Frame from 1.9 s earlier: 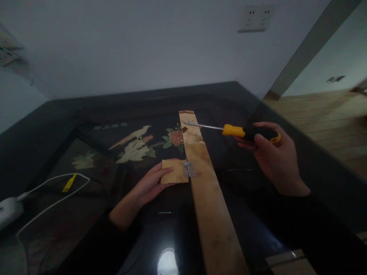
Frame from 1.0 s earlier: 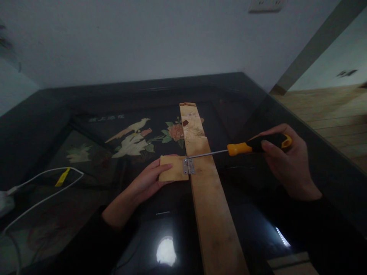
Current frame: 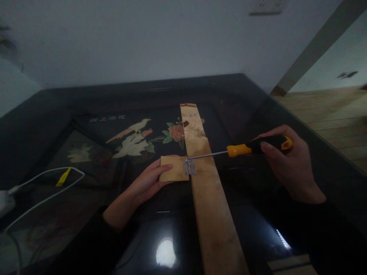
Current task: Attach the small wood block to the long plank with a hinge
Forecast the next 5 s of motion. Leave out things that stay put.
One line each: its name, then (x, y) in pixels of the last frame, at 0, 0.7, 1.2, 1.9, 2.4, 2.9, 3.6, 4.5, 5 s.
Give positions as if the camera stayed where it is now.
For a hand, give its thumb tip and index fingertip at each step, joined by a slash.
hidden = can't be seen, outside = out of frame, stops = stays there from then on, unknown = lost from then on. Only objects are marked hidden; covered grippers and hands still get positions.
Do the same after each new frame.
yellow and black screwdriver: (242, 150) (251, 148) (226, 146) (207, 141) (206, 138) (202, 138) (203, 134) stops
right hand: (255, 142)/(260, 138) (258, 148)/(262, 136) (229, 162)/(227, 143) (198, 130)/(201, 127) (207, 132)/(200, 124) (202, 126)/(199, 121) (204, 129)/(196, 122) (190, 107)/(203, 106) (187, 103)/(206, 107)

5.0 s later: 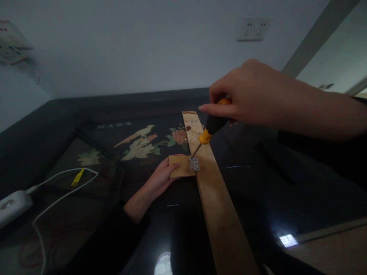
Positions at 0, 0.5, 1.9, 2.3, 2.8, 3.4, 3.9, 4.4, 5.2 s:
yellow and black screwdriver: (209, 131) hidden (205, 132) (198, 134) (192, 134) (190, 138) (188, 135) (186, 134) (181, 134)
left hand: (182, 163)/(184, 155) (182, 164)/(183, 155) (182, 163)/(184, 156) (182, 164)/(185, 156) (182, 165)/(182, 154) (183, 164)/(182, 154) (184, 165)/(180, 153) (191, 180)/(184, 151) (192, 178)/(190, 160)

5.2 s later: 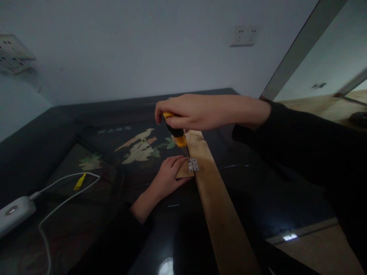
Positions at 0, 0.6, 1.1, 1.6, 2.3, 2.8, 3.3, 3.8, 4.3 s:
yellow and black screwdriver: (179, 136) (177, 141) (177, 142) (179, 142) (178, 142) (175, 143) (171, 148) stops
right hand: (165, 122)/(160, 127) (157, 130)/(151, 131) (153, 132)/(150, 132) (153, 138)/(154, 131) (154, 140)/(154, 129) (158, 142)/(149, 131) (158, 150)/(135, 143) (151, 148)/(134, 143) (150, 146)/(136, 137)

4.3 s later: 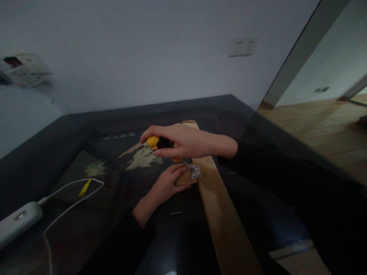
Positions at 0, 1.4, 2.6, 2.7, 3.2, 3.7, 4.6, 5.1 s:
yellow and black screwdriver: (171, 154) (179, 144) (225, 157) (238, 157) (245, 160) (228, 168) (231, 168) (228, 164)
thin metal screw: (175, 213) (175, 213) (175, 213) (175, 213) (175, 213) (175, 213) (178, 197) (196, 178)
left hand: (190, 186)/(190, 168) (190, 186)/(190, 169) (173, 179)/(176, 177) (170, 185)/(173, 184) (173, 216)/(170, 209) (170, 215)/(169, 211) (177, 194)/(177, 194) (196, 179)/(191, 175)
right hand: (154, 154)/(141, 145) (169, 136)/(158, 123) (237, 130)/(228, 129) (241, 130)/(234, 130) (233, 137)/(233, 134) (216, 151)/(219, 150) (220, 150)/(220, 147) (206, 173)/(202, 168)

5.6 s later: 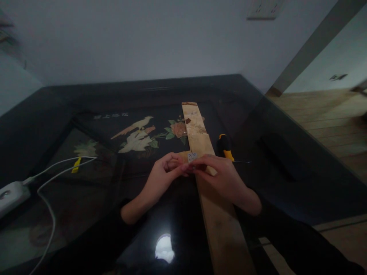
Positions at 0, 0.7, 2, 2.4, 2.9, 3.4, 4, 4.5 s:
yellow and black screwdriver: (229, 156) (229, 156) (229, 156) (229, 156) (235, 153) (208, 133) (160, 124) (163, 130)
left hand: (190, 164)/(182, 165) (185, 174)/(184, 151) (187, 171)/(186, 150) (195, 145)/(198, 142) (208, 140)/(211, 140) (214, 132)/(207, 124) (168, 129)/(160, 115) (171, 133)/(159, 115)
right hand: (194, 169)/(187, 167) (192, 162)/(188, 161) (192, 163)/(187, 161) (222, 145)/(223, 149) (229, 148)/(234, 155) (201, 149)/(203, 138) (190, 166)/(190, 162) (190, 165)/(190, 164)

